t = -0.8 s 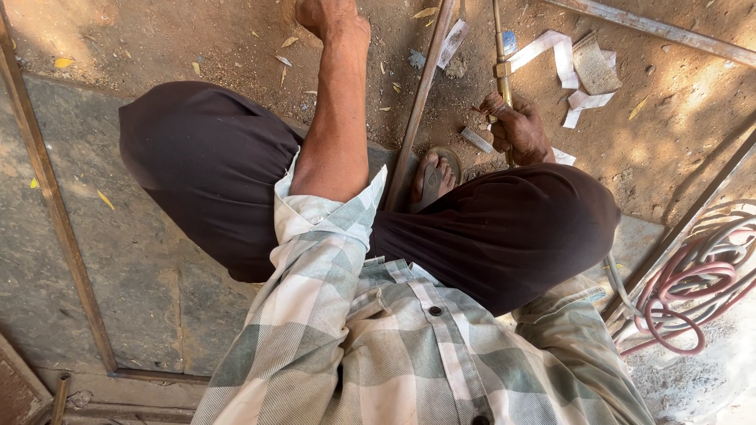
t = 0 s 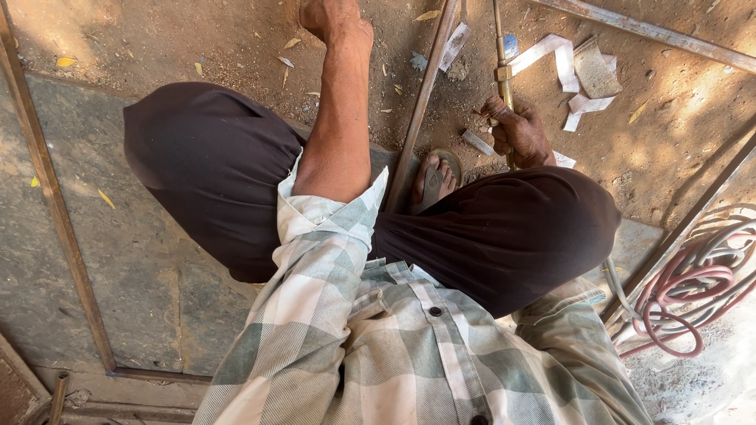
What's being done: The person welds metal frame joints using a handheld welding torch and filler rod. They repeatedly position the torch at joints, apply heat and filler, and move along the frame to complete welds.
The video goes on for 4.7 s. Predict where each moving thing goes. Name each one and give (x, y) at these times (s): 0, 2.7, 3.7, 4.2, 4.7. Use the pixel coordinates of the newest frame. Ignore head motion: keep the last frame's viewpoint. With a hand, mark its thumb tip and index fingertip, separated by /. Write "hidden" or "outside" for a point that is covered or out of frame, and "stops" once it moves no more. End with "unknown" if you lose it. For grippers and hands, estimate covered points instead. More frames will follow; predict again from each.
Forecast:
brass welding torch: (504, 85) (692, 186) outside outside (211, 404)
red and grey twin gas hose: (673, 297) (523, 160) outside outside outside
left hand: outside outside outside outside (328, 320)/(329, 324)
right hand: (495, 105)/(489, 109) (642, 191)/(639, 190) outside outside (228, 400)/(227, 392)

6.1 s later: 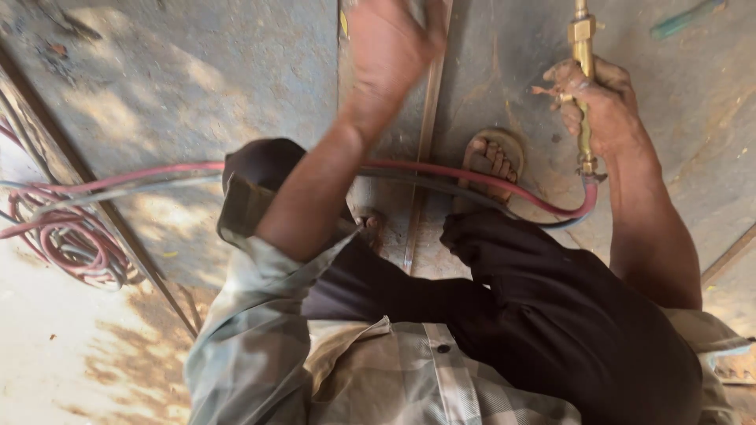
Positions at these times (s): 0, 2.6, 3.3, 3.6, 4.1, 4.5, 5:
brass welding torch: (582, 50) (656, 55) (554, 55) stops
red and grey twin gas hose: (378, 169) (394, 169) (349, 169) (350, 169) stops
left hand: outside (436, 44)/(443, 16) unknown
right hand: (568, 67)/(556, 76) (637, 90)/(624, 87) (541, 74)/(534, 89) (542, 68)/(535, 86) (540, 69)/(535, 85) stops

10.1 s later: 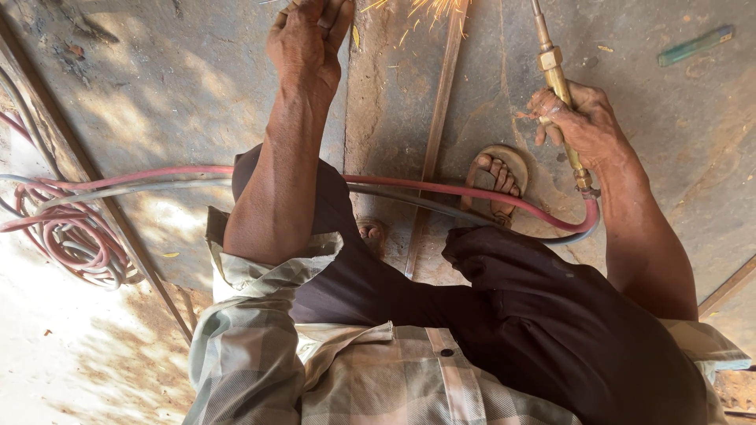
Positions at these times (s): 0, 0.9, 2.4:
thin filler rod: (272, 2) (279, 4) (269, 47)

